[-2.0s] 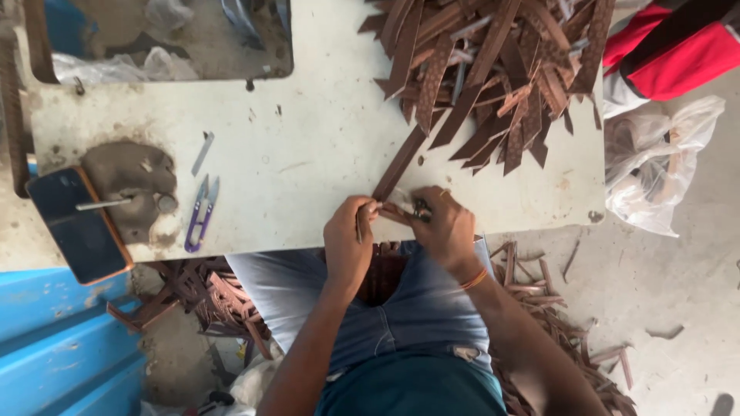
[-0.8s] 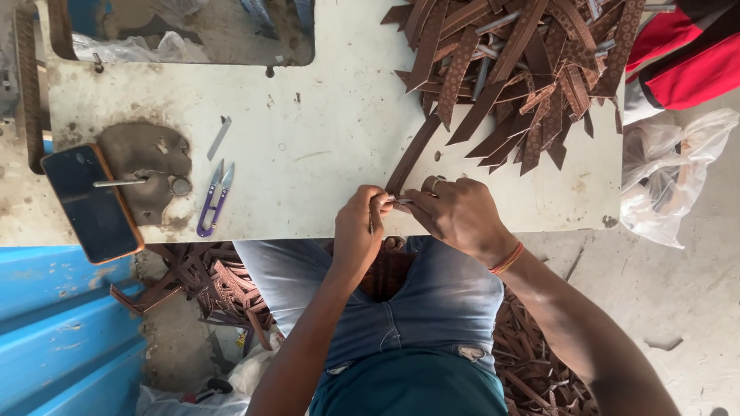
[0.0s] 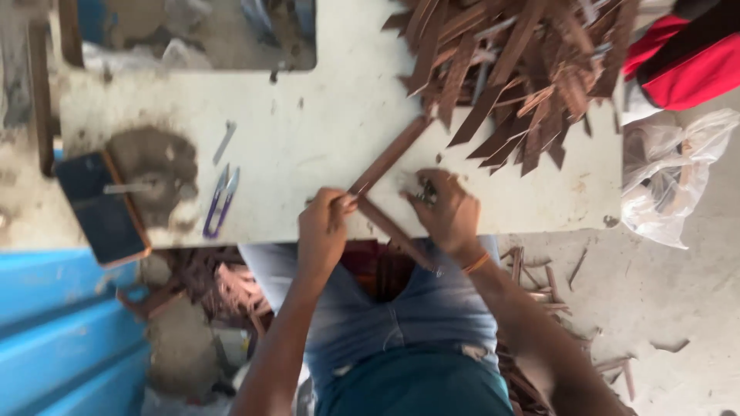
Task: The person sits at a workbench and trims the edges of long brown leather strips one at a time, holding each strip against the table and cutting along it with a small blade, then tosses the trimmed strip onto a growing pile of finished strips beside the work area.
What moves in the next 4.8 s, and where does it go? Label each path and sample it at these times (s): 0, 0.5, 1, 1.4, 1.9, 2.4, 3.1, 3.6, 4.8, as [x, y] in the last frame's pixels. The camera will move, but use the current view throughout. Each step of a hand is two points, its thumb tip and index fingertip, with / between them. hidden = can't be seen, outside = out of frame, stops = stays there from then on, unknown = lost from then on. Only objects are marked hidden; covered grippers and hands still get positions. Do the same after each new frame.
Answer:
dark-handled thread snips: [427, 192] [417, 200] [417, 208] [401, 197] [401, 202] [402, 196] [415, 191] [411, 190] [532, 93]
V-shaped brown leather strap: [379, 171] [411, 171] [408, 167] [409, 165] [406, 165] [399, 163] [398, 163] [399, 166] hidden
left hand: [340, 197]/[347, 196] [398, 201]/[392, 197] [378, 195]/[376, 195] [386, 200]/[382, 198] [377, 197]/[375, 197] [375, 198]/[375, 198] [372, 199]/[372, 198] [313, 217]/[312, 218] unknown
right hand: [403, 193]/[425, 175] [403, 205]/[420, 190] [414, 212]/[419, 194] [406, 199]/[405, 194] [411, 201]/[404, 197] [406, 201]/[406, 190] [403, 195]/[412, 174] [398, 198]/[411, 182] [515, 83]/[515, 86]

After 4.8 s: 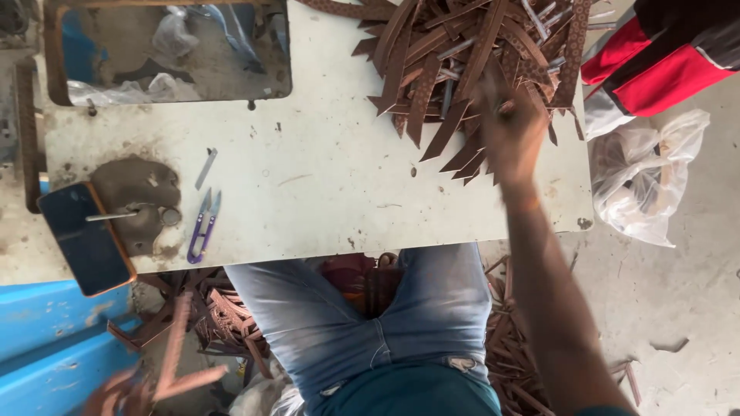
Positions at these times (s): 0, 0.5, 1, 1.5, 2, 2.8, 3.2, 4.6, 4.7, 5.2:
dark-handled thread snips: [499, 102] [510, 37] [483, 123] [448, 237] [390, 223] [396, 235] [395, 207] [396, 221] [398, 221] [382, 215]
V-shaped brown leather strap: hidden hidden [493, 108] [381, 212] [358, 195] [328, 217] [345, 192] [372, 178] stops
right hand: [482, 94]/[483, 96] [487, 51]/[510, 35] [477, 145]/[476, 137] [428, 242]/[417, 240] [384, 222]/[386, 205] [376, 245]/[373, 241] [380, 211]/[382, 209] [387, 220]/[392, 198] [387, 222]/[390, 200] [393, 216]/[387, 208]

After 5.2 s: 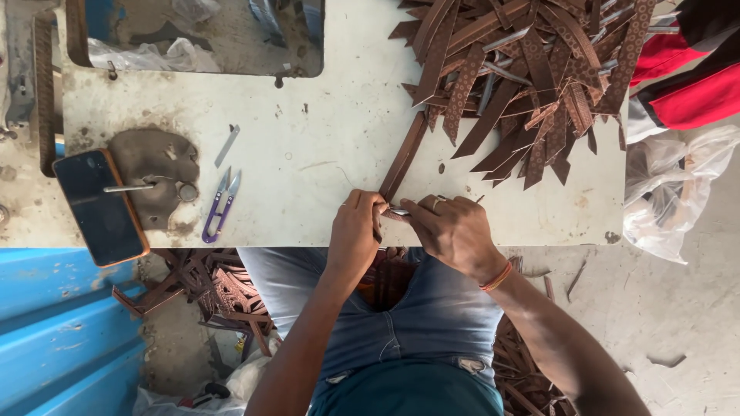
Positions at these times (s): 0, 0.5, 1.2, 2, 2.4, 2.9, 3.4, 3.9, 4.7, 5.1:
left hand: [384, 206]/[380, 202] [383, 208]/[381, 204] [381, 208]/[377, 207] [381, 207]/[378, 205] [374, 203]/[376, 205] [381, 208]/[376, 205] [381, 207]/[376, 205] [373, 200]/[376, 204] [374, 203]/[377, 206] [367, 207]/[369, 209]
right hand: [412, 213]/[406, 205] [407, 211]/[406, 203] [410, 208]/[405, 199] [409, 207]/[403, 197] [411, 209]/[407, 197] [402, 211]/[398, 198] [398, 203]/[403, 200] [405, 208]/[407, 198] [408, 204]/[404, 200] [402, 205]/[420, 197]

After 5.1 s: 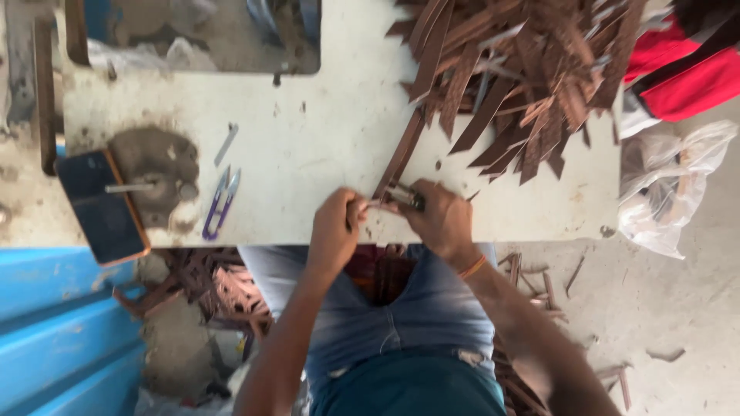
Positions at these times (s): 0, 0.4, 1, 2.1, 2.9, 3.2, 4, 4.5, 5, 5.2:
dark-handled thread snips: [406, 196] [401, 191] [399, 190] [420, 191] [416, 210] [405, 205] [398, 201] [413, 192] [394, 203] [390, 202]
left hand: [361, 201]/[364, 203] [366, 212]/[365, 211] [383, 216]/[377, 207] [404, 202]/[380, 184] [382, 201]/[382, 200] [383, 201]/[383, 198] [383, 203]/[381, 200] [373, 203]/[371, 204] stops
right hand: [396, 198]/[415, 190] [391, 199]/[414, 196] [388, 201]/[408, 196] [409, 202]/[420, 186] [409, 214]/[415, 192] [406, 210]/[406, 200] [406, 202]/[403, 197] [406, 198]/[418, 189] [397, 209]/[398, 198] [397, 208]/[397, 197]

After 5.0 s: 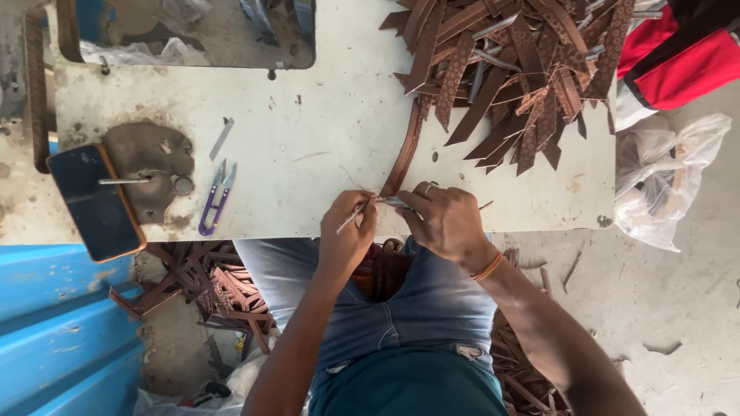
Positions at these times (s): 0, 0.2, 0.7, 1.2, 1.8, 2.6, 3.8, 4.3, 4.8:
dark-handled thread snips: [395, 202] [391, 201] [394, 204] [389, 203] [397, 203] [461, 208] [498, 183] [485, 193] [482, 190]
V-shaped brown leather strap: [401, 165] [401, 164] [400, 165] [401, 165] [401, 165] [444, 180] hidden hidden hidden
left hand: [374, 205]/[370, 200] [375, 207]/[371, 203] [375, 208]/[369, 207] [375, 208]/[370, 205] [374, 207]/[371, 203] [298, 211]/[303, 212] unknown
right hand: [399, 208]/[399, 197] [399, 208]/[399, 196] [397, 210]/[398, 198] [397, 209]/[395, 198] [399, 206]/[397, 199] [443, 207]/[444, 206] [484, 175]/[477, 171] [471, 178]/[463, 175] [470, 182]/[461, 177]

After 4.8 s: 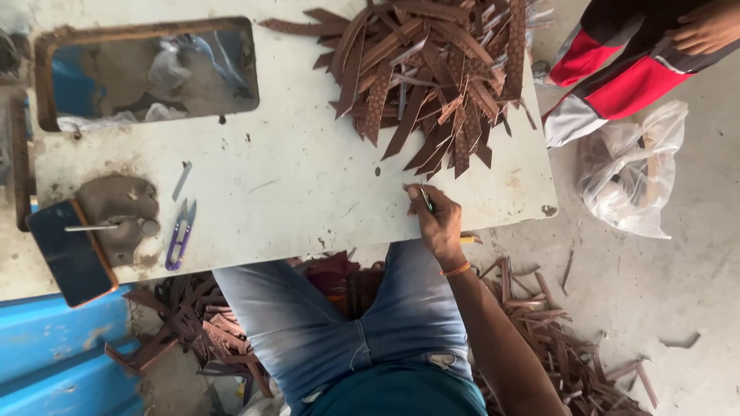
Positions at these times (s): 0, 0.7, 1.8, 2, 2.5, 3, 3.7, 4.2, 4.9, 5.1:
dark-handled thread snips: [425, 200] [422, 211] [462, 211] [381, 264] [395, 227] [365, 214] [353, 218] [367, 228] [352, 223] [351, 222]
V-shaped brown leather strap: hidden hidden [492, 166] [364, 205] [329, 192] [339, 196] [342, 187] [352, 196] [347, 196] [346, 195]
left hand: [408, 401]/[404, 390] [292, 308]/[287, 313] [345, 245]/[365, 236] [356, 221]/[379, 215] [332, 220]/[316, 209] [333, 230]/[327, 222] [344, 229]/[329, 216] [338, 222]/[334, 224] stops
right hand: [411, 194]/[406, 192] [408, 204]/[404, 202] [464, 199]/[445, 186] [382, 265]/[366, 250] [381, 228]/[380, 209] [352, 217]/[366, 221] [335, 230]/[337, 223] [359, 236]/[363, 216] [364, 227]/[359, 218] [361, 225]/[357, 216]

